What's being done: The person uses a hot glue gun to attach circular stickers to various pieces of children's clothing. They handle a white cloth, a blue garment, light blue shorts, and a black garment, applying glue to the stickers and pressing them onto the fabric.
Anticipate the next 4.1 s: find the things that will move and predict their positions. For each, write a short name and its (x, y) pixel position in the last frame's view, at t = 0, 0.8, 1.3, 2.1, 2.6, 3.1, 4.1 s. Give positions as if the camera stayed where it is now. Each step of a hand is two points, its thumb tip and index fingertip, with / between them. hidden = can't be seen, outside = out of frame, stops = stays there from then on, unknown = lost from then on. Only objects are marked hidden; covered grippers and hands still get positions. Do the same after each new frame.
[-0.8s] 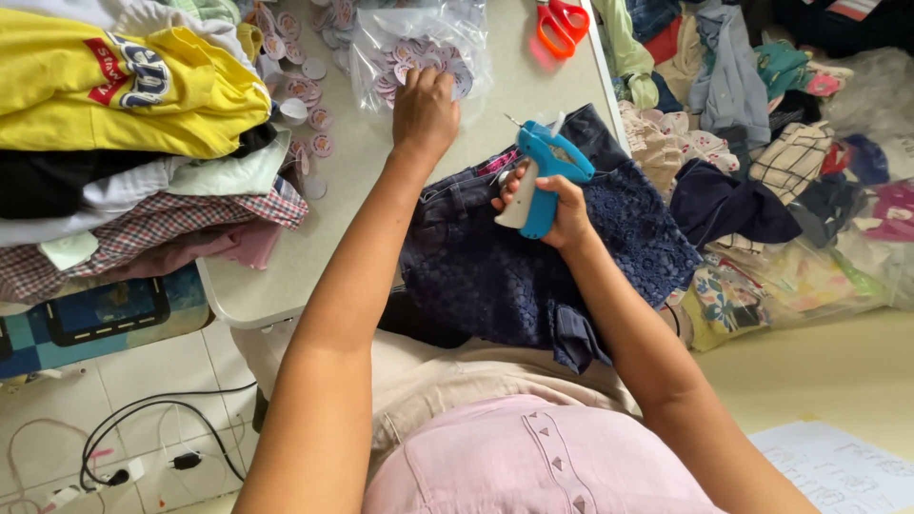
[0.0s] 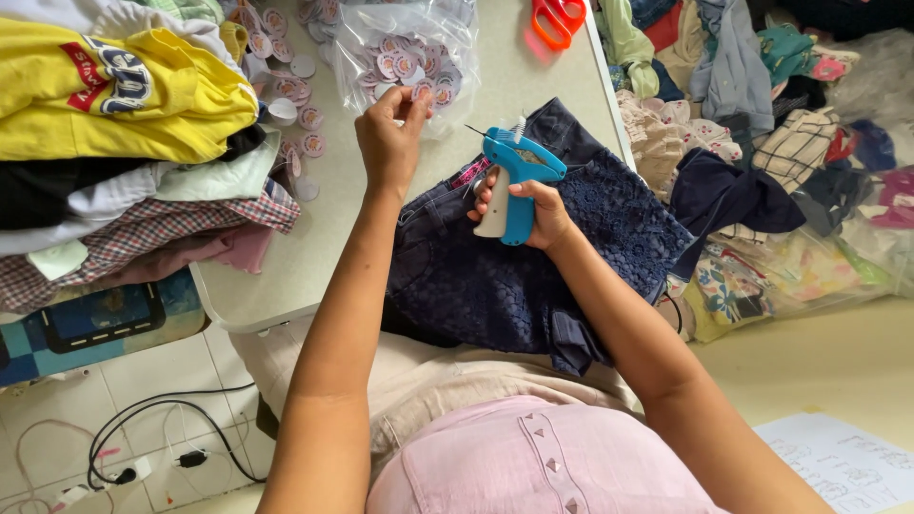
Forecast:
blue and white tagging gun: (516, 180) (512, 181) (510, 185) (508, 192) (507, 191) (507, 191) (515, 227)
small round paper tag: (420, 94) (456, 133) (461, 149) (455, 160) (458, 163) (461, 164) (472, 188)
left hand: (429, 93)/(427, 100) (459, 139)/(458, 131) (462, 163)/(457, 141) (444, 150)/(453, 156) (451, 157)/(454, 159) (459, 160)/(458, 160) (447, 195)/(435, 184)
right hand: (511, 189)/(492, 185) (510, 194)/(489, 183) (501, 182)/(478, 182) (498, 194)/(476, 198) (495, 194)/(473, 197) (497, 196)/(476, 198) (484, 247)/(482, 242)

